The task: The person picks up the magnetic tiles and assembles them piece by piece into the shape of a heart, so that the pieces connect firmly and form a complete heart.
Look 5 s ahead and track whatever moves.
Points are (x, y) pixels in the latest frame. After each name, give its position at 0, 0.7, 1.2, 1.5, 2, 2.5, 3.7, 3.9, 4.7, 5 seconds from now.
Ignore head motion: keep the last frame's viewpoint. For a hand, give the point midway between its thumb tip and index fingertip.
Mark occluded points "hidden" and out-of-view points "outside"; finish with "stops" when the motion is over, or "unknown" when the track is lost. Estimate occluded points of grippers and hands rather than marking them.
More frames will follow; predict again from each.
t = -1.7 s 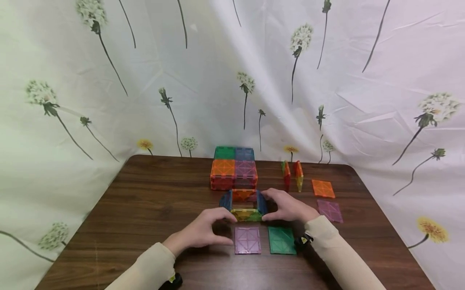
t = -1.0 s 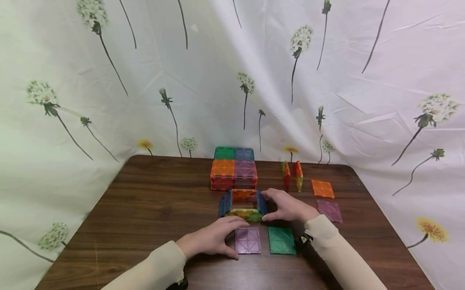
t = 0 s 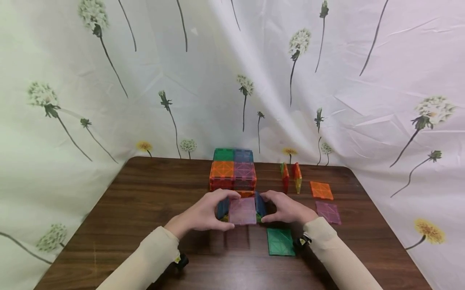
purple square magnetic tile: (242, 211) (244, 201) (244, 200) (244, 200) (243, 200) (242, 200) (241, 201) (241, 201) (240, 215) (238, 212)
trapezoid tile frame with blue sides: (243, 206) (243, 206) (243, 206) (243, 206) (242, 207) (242, 206) (241, 203) (241, 201) (240, 200) (237, 198)
left hand: (228, 212) (232, 199) (225, 198) (221, 201) (221, 200) (220, 201) (219, 198) stops
right hand: (250, 206) (251, 207) (250, 207) (250, 207) (245, 201) (244, 200) (246, 199) (245, 196) (243, 199) (241, 197)

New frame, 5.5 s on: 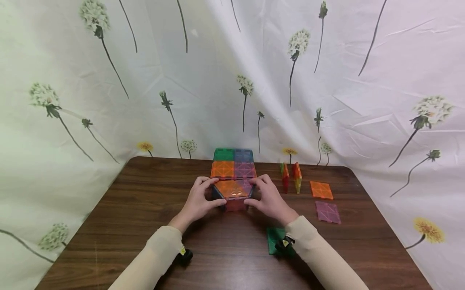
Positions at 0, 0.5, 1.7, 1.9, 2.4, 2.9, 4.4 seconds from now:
trapezoid tile frame with blue sides: (235, 191) (234, 189) (228, 193) (228, 194) (225, 194) (218, 185) (216, 170)
multicolored magnetic tile box: (233, 166) (233, 166) (236, 168) (239, 169) (238, 172) (241, 172) (245, 171)
left hand: (214, 190) (212, 188) (217, 187) (218, 188) (215, 188) (207, 182) (200, 171)
right hand: (238, 191) (239, 189) (236, 194) (235, 196) (245, 176) (247, 174) (255, 175)

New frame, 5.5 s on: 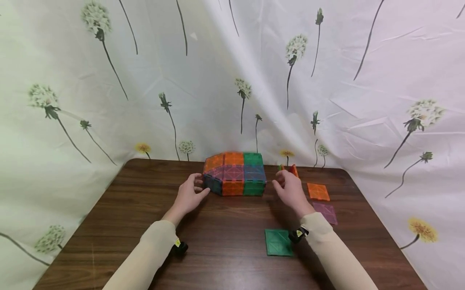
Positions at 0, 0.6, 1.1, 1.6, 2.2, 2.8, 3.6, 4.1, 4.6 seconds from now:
green square magnetic tile: (278, 242) (278, 242) (278, 242) (280, 243) (263, 231) (231, 213) (227, 206) stops
green, orange and red triangle tile strip: (282, 168) (282, 168) (280, 176) (281, 175) (284, 170) (269, 180) (251, 205) stops
left hand: (196, 182) (220, 212) (254, 226) (276, 241) (258, 225) (225, 211) (220, 206) stops
right hand: (265, 178) (274, 180) (277, 180) (278, 178) (283, 175) (275, 186) (254, 203) (248, 204) (248, 202)

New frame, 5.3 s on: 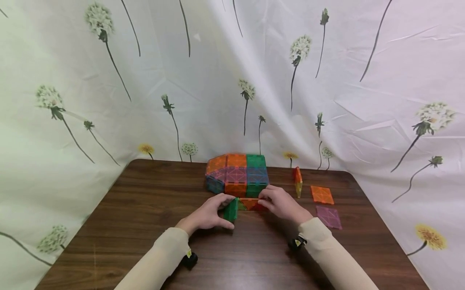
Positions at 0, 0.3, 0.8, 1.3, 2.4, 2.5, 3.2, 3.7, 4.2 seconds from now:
red, orange and yellow triangle tile strip: (298, 181) (298, 181) (297, 180) (297, 179) (292, 179) (289, 179) (274, 207) (259, 220) (252, 221)
right hand: (249, 202) (258, 193) (291, 176) (291, 180) (294, 179) (292, 180) (276, 205) (261, 217) (252, 218)

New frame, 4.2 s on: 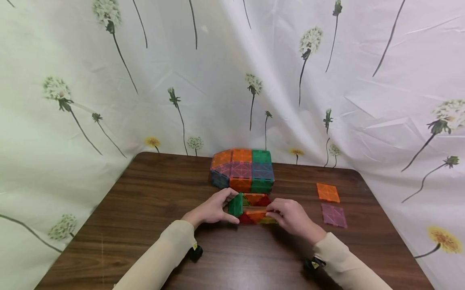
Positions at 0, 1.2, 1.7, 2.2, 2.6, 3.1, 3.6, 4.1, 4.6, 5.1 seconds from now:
purple square magnetic tile: (334, 215) (334, 215) (333, 215) (332, 215) (329, 215) (305, 212) (280, 210) (271, 210) stops
right hand: (256, 214) (263, 213) (307, 211) (315, 216) (313, 216) (291, 212) (269, 210) (261, 209) (261, 210) (264, 211)

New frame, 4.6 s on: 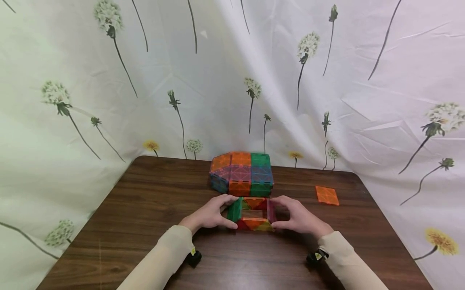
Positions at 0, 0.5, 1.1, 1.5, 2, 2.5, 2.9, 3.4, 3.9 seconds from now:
orange square magnetic tile: (327, 196) (327, 196) (327, 196) (326, 195) (326, 196) (320, 201) (311, 195) (275, 201) (258, 207)
right hand: (260, 212) (264, 214) (302, 196) (313, 195) (315, 198) (311, 203) (302, 197) (267, 203) (249, 208)

